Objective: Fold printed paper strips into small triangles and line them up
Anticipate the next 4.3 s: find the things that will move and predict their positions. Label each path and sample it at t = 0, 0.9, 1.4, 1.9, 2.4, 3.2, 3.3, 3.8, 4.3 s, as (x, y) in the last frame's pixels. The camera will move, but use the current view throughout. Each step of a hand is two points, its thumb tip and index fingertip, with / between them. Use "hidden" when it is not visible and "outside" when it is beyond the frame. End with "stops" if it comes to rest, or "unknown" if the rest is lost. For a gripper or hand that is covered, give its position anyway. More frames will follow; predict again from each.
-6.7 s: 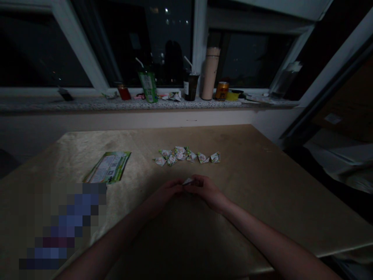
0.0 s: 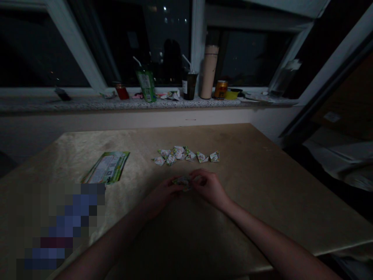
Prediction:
left hand: (186, 187)/(188, 182) (188, 192)/(188, 180) (188, 191)/(188, 181) (185, 186)/(185, 181) (186, 186)/(186, 179) (182, 179)/(186, 181) (180, 179)/(185, 181) (184, 182)/(187, 179) (182, 181)/(185, 179)
right hand: (192, 183)/(190, 181) (190, 187)/(187, 184) (188, 185)/(186, 186) (189, 182)/(186, 186) (189, 182)/(186, 185) (188, 182)/(186, 173) (188, 182)/(187, 176) (193, 174)/(192, 178) (194, 173)/(192, 178)

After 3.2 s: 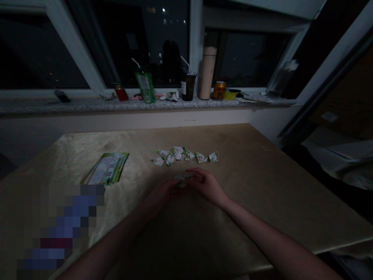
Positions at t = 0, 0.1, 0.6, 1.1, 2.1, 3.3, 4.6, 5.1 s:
left hand: (181, 180)/(185, 181) (180, 179)/(185, 182) (184, 183)/(186, 180) (181, 182)/(184, 179) (177, 185)/(182, 182) (181, 181)/(180, 170) (181, 185)/(182, 175) (178, 176)/(180, 177)
right hand: (187, 182)/(185, 173) (188, 182)/(186, 176) (192, 174)/(191, 178) (193, 173)/(191, 178) (193, 173)/(190, 179) (193, 174)/(192, 177) (193, 173)/(193, 177) (193, 174)/(194, 175)

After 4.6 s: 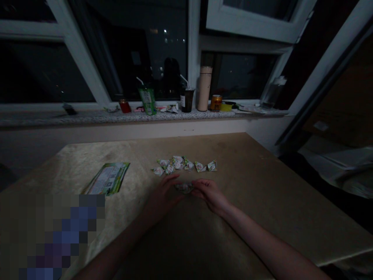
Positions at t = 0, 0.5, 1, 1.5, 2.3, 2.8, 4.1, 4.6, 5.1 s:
folded green-and-white paper triangle: (185, 187) (186, 187) (187, 184) (189, 175) (194, 156) (192, 156) (193, 160) stops
left hand: (181, 195)/(182, 184) (178, 186)/(180, 187) (178, 185)/(183, 190) (179, 186)/(183, 186) (179, 188)/(183, 187) (178, 185)/(181, 185) (177, 187)/(181, 186) (177, 193)/(181, 192) (138, 186)/(146, 182)
right hand: (193, 182)/(192, 186) (193, 183)/(194, 185) (194, 180)/(193, 183) (197, 172)/(196, 175) (199, 153)/(202, 157) (199, 152)/(201, 154) (199, 156)/(202, 158) (202, 164)/(202, 163) (175, 186)/(173, 183)

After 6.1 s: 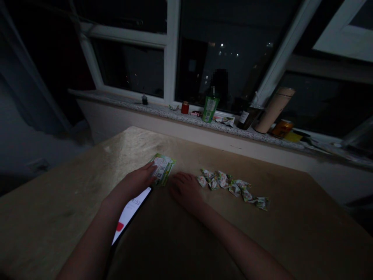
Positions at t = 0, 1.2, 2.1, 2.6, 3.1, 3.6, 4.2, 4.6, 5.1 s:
green-and-white printed paper strip: (160, 169) (162, 169) (188, 198) (203, 213) (216, 228) (227, 237) (229, 237) (231, 230) (227, 225)
left hand: (154, 177)/(157, 166) (162, 180)/(157, 168) (188, 220)/(189, 187) (198, 240)/(204, 205) (203, 260)/(217, 220) (215, 268)/(228, 231) (215, 263)/(230, 234) (209, 246)/(221, 214) (210, 236)/(221, 210)
right hand: (171, 189)/(169, 181) (166, 186)/(162, 179) (193, 219)/(186, 208) (214, 241)/(204, 222) (230, 263)/(217, 234) outside/(225, 230) (240, 275)/(230, 242) (244, 235)/(235, 239) (234, 219)/(233, 223)

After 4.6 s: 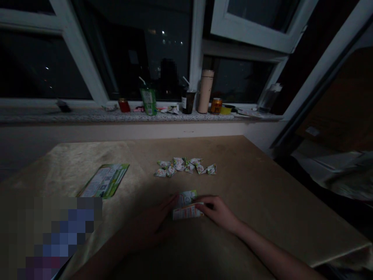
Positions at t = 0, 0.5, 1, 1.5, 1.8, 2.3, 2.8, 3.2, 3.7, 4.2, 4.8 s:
left hand: (172, 230)/(177, 198) (172, 221)/(177, 194) (176, 228)/(183, 205) (185, 242)/(188, 209) (185, 241)/(189, 209) (185, 240)/(189, 209) (184, 239)/(189, 207) (185, 239)/(189, 207) (185, 239)/(189, 208) (183, 240)/(189, 208) (184, 243)/(189, 208)
right hand: (196, 205)/(192, 211) (191, 196)/(192, 200) (191, 197)/(192, 198) (192, 194)/(191, 192) (189, 197)/(184, 196) (189, 197)/(184, 193) (189, 196)/(186, 194) (189, 196)/(185, 192) (189, 196)/(186, 191) (189, 196)/(186, 194) (191, 205)/(185, 199)

